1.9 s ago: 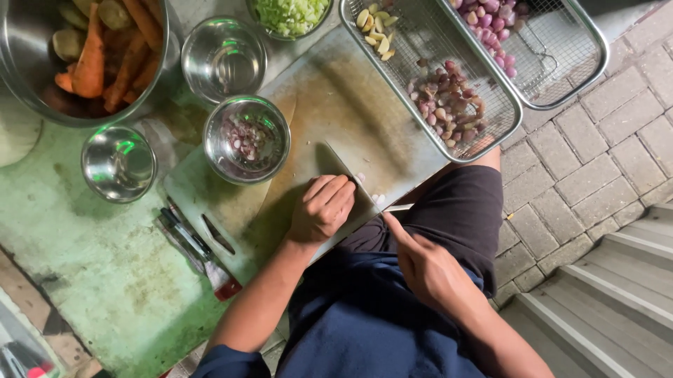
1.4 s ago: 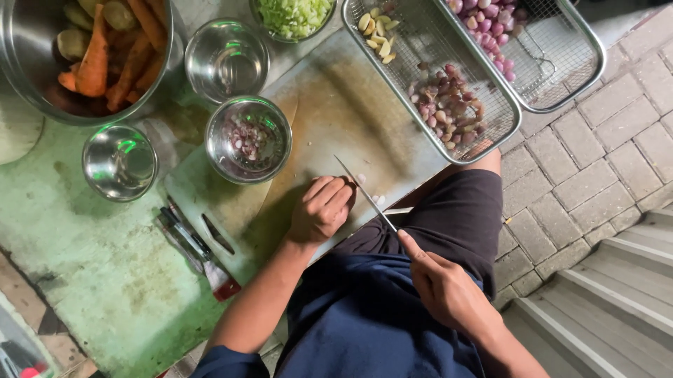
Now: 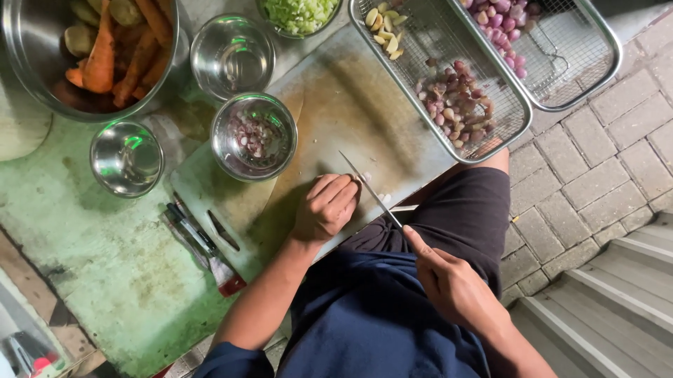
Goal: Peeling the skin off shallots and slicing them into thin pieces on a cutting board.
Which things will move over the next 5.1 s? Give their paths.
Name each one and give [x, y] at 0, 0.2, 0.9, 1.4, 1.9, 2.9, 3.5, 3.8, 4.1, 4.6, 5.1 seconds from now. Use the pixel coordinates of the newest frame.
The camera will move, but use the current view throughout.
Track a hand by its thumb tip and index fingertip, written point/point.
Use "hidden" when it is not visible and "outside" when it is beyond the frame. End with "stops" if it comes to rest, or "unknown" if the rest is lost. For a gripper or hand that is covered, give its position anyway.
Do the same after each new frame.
large kitchen knife with black handle: [389, 213] [388, 213] [384, 212] [391, 218] [411, 207] [375, 192] [457, 246] [428, 236] [397, 226] [373, 217] [396, 203]
small pale purple shallot: [356, 180] [357, 180] [355, 179] [357, 176] [383, 183] hidden [369, 174] [383, 195] [374, 192] [358, 182] [250, 140]
left hand: [351, 180]/[356, 187] [352, 179]/[357, 186] [349, 179]/[355, 187] [352, 180]/[355, 188] [351, 197]/[348, 189] [293, 176]/[272, 125] [344, 181]/[364, 170] [368, 195]/[369, 207] [360, 202]/[363, 185] [348, 195]/[356, 192] [234, 148]/[236, 137]
right hand: [422, 266]/[408, 226] [421, 267]/[406, 227] [416, 266]/[402, 224] [423, 267]/[407, 227] [439, 249]/[418, 224] [416, 227]/[392, 210] [485, 282]/[477, 248] [451, 272]/[443, 238] [421, 256]/[411, 224] [396, 249]/[384, 215] [422, 245]/[412, 202]

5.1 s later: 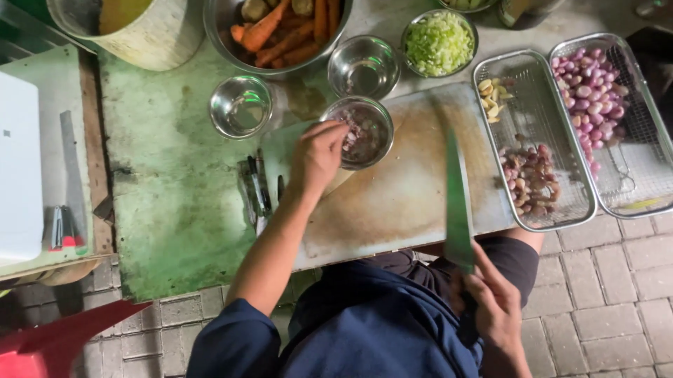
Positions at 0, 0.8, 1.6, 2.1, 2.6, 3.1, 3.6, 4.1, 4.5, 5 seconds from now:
large kitchen knife with black handle: [460, 233] [514, 319] [504, 307] [503, 305] stops
left hand: [342, 134]/[350, 126] [540, 169]/[542, 184] [549, 171]/[536, 183] [534, 172]/[555, 170] [537, 155]/[520, 172] [543, 146]/[527, 167] [543, 127]/[524, 149] [545, 155]/[524, 171] [538, 148]/[519, 168] [541, 160]/[519, 163]
right hand: [470, 277]/[474, 238] [507, 355]/[497, 334] [503, 344]/[505, 309] stops

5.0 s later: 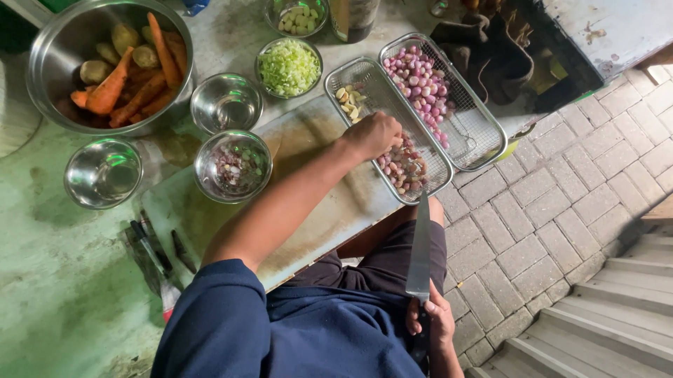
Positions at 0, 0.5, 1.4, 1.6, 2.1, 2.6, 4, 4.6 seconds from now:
large kitchen knife with black handle: [420, 270] [418, 273] [358, 262] [357, 260] [352, 264] [351, 260] [359, 272] [347, 253]
small reddish shallot: hidden [391, 154] [319, 211] stops
left hand: [402, 140]/[386, 148] [394, 151]/[387, 160] [313, 205]/[312, 215] [309, 202]/[306, 218] [315, 204]/[318, 212] stops
right hand: [427, 304]/[422, 273] [426, 308]/[423, 274] [373, 304]/[371, 272] [372, 304]/[369, 273] [368, 309]/[364, 275] [368, 304]/[363, 270] [379, 321]/[372, 286] [367, 297]/[358, 264]

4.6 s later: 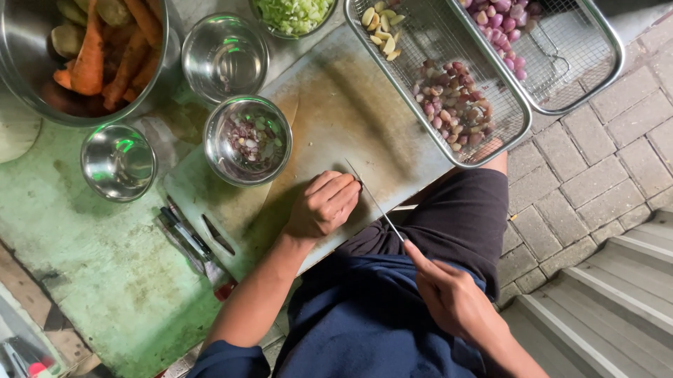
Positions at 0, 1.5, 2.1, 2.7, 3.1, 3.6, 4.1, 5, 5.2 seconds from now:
large kitchen knife with black handle: [393, 228] [407, 240] [392, 231] [398, 230] [394, 235] [400, 240] [396, 237] [392, 218] [361, 215]
small reddish shallot: [359, 184] [357, 182] [355, 184] [353, 184] [351, 183] [350, 182] [347, 180] [343, 189] [308, 186]
left hand: [354, 183]/[357, 186] [356, 186]/[357, 187] [352, 187]/[353, 190] [350, 183]/[348, 195] [350, 186]/[351, 190] [351, 185]/[350, 192] [349, 185]/[349, 190] [358, 220]/[351, 191] [334, 213]/[330, 180]
right hand: [420, 278]/[408, 241] [434, 292]/[422, 255] [420, 282]/[406, 244] [427, 281]/[415, 245] [421, 284]/[409, 248] [427, 289]/[415, 252] [424, 287]/[412, 249] [419, 254]/[399, 241] [395, 247]/[370, 237]

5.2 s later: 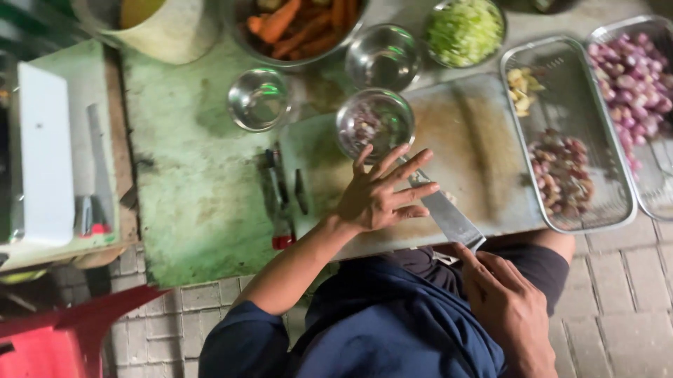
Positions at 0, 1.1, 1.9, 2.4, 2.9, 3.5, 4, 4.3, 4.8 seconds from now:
large kitchen knife with black handle: [454, 224] [458, 268] [451, 260] [536, 320] [548, 321] [507, 292] [494, 278] [478, 277] [473, 257]
small reddish shallot: [419, 181] [445, 199] hidden hidden hidden hidden hidden hidden hidden
left hand: [431, 212]/[439, 184] [442, 200]/[451, 184] [378, 120]/[382, 106] [567, 186]/[552, 188] [580, 164]/[563, 179] [456, 204]/[457, 206] [459, 208]/[461, 206] [454, 195]/[449, 210] [453, 194]/[450, 210]
right hand: [472, 265]/[456, 244] [477, 308]/[468, 282] [481, 302]/[460, 274] [541, 370]/[541, 340] [547, 370]/[553, 342] [514, 334]/[510, 305] [495, 330]/[503, 296] [488, 333]/[491, 297] [484, 312]/[486, 274]

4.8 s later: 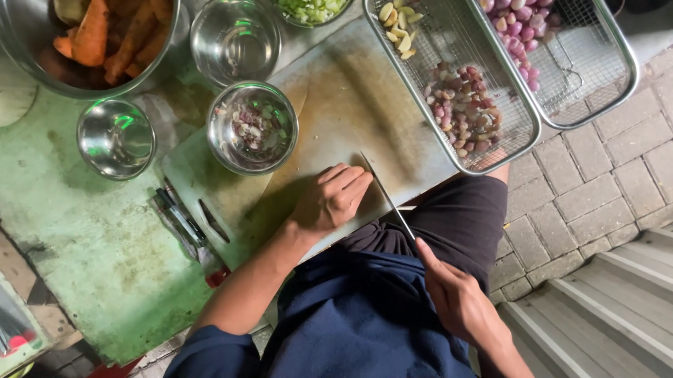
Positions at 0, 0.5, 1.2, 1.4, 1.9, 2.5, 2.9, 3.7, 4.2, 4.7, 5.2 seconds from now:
large kitchen knife with black handle: [405, 225] [419, 245] [405, 230] [422, 256] [410, 239] [419, 255] [412, 242] [422, 245] [407, 235] [411, 244] [407, 240]
left hand: [358, 174]/[362, 191] [368, 176]/[372, 180] [361, 174]/[365, 190] [369, 175]/[373, 179] [366, 177]/[371, 181] [372, 176]/[371, 182] [363, 177]/[369, 185] [367, 178]/[369, 181] [360, 178]/[366, 185] [366, 178]/[367, 183] [360, 178]/[364, 186]
right hand: [428, 276]/[421, 237] [445, 299]/[437, 261] [433, 284]/[420, 243] [448, 313]/[439, 273] [440, 294]/[428, 253] [448, 309]/[436, 270] [445, 300]/[430, 258] [449, 300]/[441, 262] [436, 287]/[425, 247] [440, 297]/[430, 259] [437, 295]/[424, 253]

